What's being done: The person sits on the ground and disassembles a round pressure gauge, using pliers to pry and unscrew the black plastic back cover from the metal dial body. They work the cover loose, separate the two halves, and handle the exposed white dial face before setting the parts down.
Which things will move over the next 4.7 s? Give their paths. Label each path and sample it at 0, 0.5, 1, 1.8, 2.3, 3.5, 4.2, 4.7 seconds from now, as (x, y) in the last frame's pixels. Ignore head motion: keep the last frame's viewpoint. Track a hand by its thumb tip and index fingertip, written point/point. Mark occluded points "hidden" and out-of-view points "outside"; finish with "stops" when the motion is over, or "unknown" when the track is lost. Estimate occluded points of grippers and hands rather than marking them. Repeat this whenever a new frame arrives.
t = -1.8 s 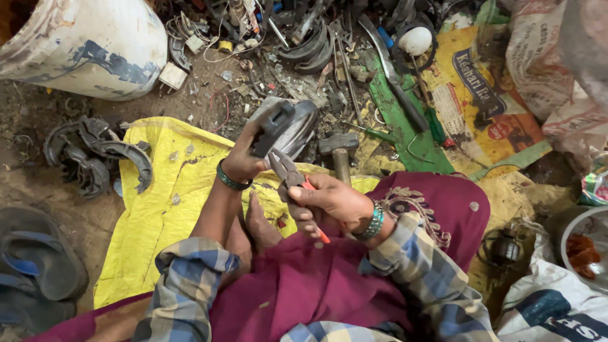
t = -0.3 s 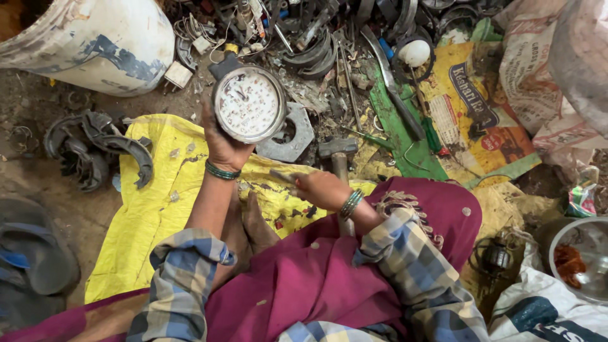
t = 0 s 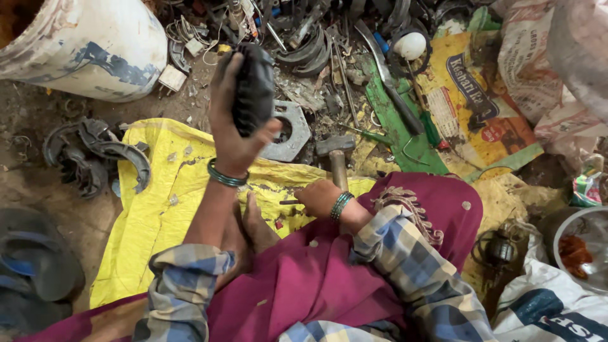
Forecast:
round gauge with white face and black back: (252, 90) (280, 127) (245, 72) (281, 124) (218, 51) (252, 109) (256, 96) (285, 126)
orange-handled pliers: (295, 201) (291, 203) (292, 207) (293, 204) (294, 206) (308, 203) stops
left hand: (273, 125)/(233, 67) (298, 164)/(283, 108) (295, 114)/(242, 64) (302, 153)/(282, 105) (274, 105)/(214, 60) (210, 93)/(241, 82) (240, 101)/(241, 79) (288, 139)/(274, 107)
right hand: (304, 212)/(303, 200) (293, 212)/(301, 207) (298, 208)/(304, 204) (298, 203)/(307, 199) (295, 208)/(309, 201) (300, 157)/(305, 140) (308, 140)/(315, 117) (331, 129)/(341, 104)

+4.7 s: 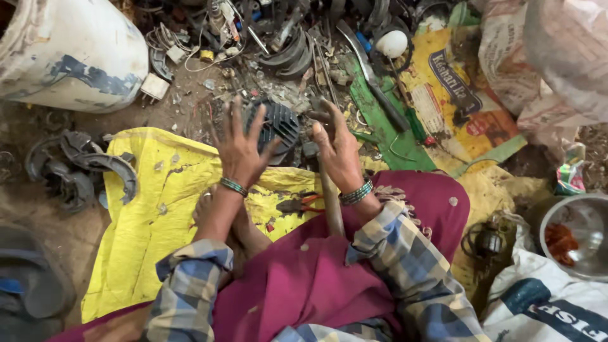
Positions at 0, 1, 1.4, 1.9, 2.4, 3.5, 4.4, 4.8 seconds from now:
round gauge with white face and black back: (274, 127) (271, 114) (288, 121) (290, 122) (289, 122) (292, 121) (295, 118) (317, 98)
left hand: (277, 141)/(261, 109) (235, 105)/(265, 99) (247, 107)/(274, 100) (249, 106)/(276, 100) (246, 103)/(273, 98) (254, 99)/(270, 94) (193, 99)/(182, 61) (242, 183)/(234, 171)
right hand: (318, 129)/(328, 104) (318, 119)/(326, 100) (330, 116)/(317, 111) (331, 116)/(317, 114) (329, 118)/(317, 119) (330, 116)/(316, 120) (316, 114)/(319, 114) (338, 96)/(343, 98)

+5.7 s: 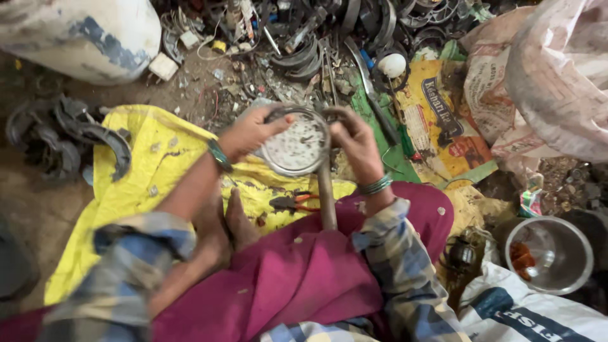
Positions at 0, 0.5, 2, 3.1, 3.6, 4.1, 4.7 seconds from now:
round gauge with white face and black back: (295, 141) (273, 120) (255, 119) (258, 113) (260, 112) (266, 118) (256, 109)
small green-handled screwdriver: (351, 144) (345, 142) (289, 146) (281, 160) (283, 159) (281, 161) (273, 159)
left hand: (291, 123)/(297, 111) (258, 96)/(261, 100) (252, 94)/(243, 87) (234, 91)/(244, 81) (238, 90)/(249, 79) (249, 100)/(257, 88) (223, 92)/(232, 89)
right hand: (334, 125)/(330, 112) (354, 141)/(356, 136) (293, 157)/(290, 145) (285, 170)/(283, 153) (285, 168)/(285, 151) (285, 171)/(283, 153) (276, 169)/(276, 153)

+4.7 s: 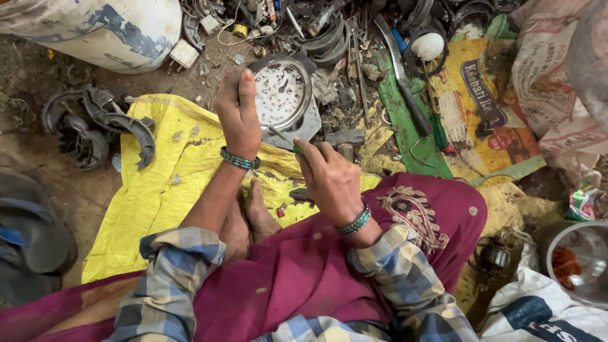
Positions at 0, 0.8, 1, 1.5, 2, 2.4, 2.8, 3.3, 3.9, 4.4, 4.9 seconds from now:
round gauge with white face and black back: (279, 93) (282, 97) (283, 99) (271, 98) (286, 103) (289, 119) (289, 122) (281, 132) (286, 139) (285, 147) (293, 131)
small green-handled screwdriver: (295, 147) (296, 151) (296, 150) (282, 149) (349, 123) (343, 128) (332, 126) (334, 139) (324, 132) (337, 144) (345, 126)
left hand: (245, 76)/(255, 72) (245, 90)/(249, 70) (248, 97)/(253, 81) (239, 89)/(255, 81) (266, 88)/(274, 80) (276, 92)/(284, 88) (286, 97)/(290, 94) (276, 101)/(286, 107) (291, 115)/(298, 116) (285, 112)/(294, 124) (280, 116)/(280, 105)
right hand: (298, 157)/(299, 141) (297, 159)/(297, 140) (296, 158)/(298, 140) (288, 164)/(289, 141) (347, 131)/(358, 111) (340, 132)/(346, 118) (337, 137)/(339, 125) (329, 143)/(338, 133) (333, 144)/(331, 138) (333, 153)/(336, 138) (353, 126)/(344, 114)

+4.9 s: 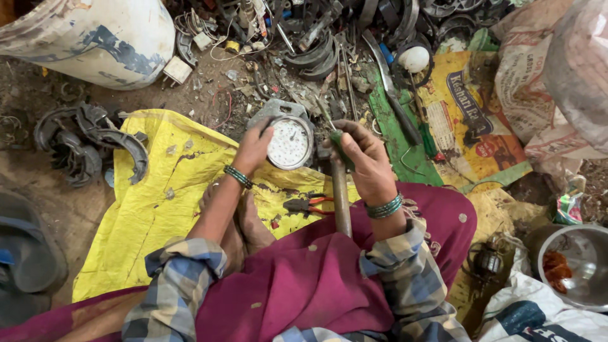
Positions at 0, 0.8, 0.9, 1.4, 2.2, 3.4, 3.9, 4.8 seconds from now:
round gauge with white face and black back: (287, 142) (272, 133) (272, 133) (277, 138) (319, 133) (287, 125) (276, 120) (248, 115)
small green-handled screwdriver: (336, 136) (316, 138) (318, 142) (334, 124) (359, 123) (285, 161) (280, 159) (281, 148)
left hand: (273, 127)/(273, 116) (315, 129)/(315, 130) (318, 134)/(318, 133) (263, 130)/(253, 123) (272, 117)/(290, 109) (275, 115)/(282, 97) (261, 104)/(261, 105) (212, 93)/(226, 91)
right hand: (344, 136)/(335, 125) (329, 143)/(327, 136) (334, 143)/(329, 135) (335, 131)/(331, 124) (338, 132)/(343, 120) (305, 179)/(293, 158) (297, 180)/(285, 156) (293, 183)/(286, 150)

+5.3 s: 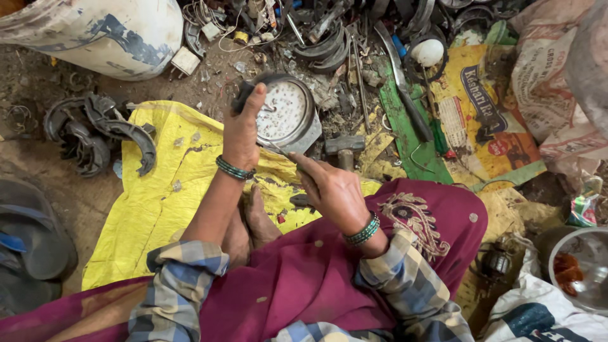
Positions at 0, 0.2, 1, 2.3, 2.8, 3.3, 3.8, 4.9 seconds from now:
round gauge with white face and black back: (281, 110) (290, 117) (281, 117) (275, 118) (286, 125) (286, 125) (267, 117) (264, 119)
small green-handled screwdriver: (289, 156) (288, 155) (281, 157) (304, 149) (299, 156) (300, 156) (294, 151) (298, 146)
left hand: (261, 94)/(264, 94) (274, 98)/(280, 90) (266, 97)/(268, 98) (262, 94)/(262, 100) (292, 104)/(285, 102) (291, 100)/(283, 99) (257, 87)/(257, 94) (251, 88)/(250, 94)
right hand: (301, 175)/(294, 154) (302, 177)/(295, 155) (295, 192)/(288, 156) (313, 163)/(308, 149) (313, 177)/(303, 156) (314, 175)/(303, 153) (312, 179)/(299, 150) (306, 162)/(303, 148)

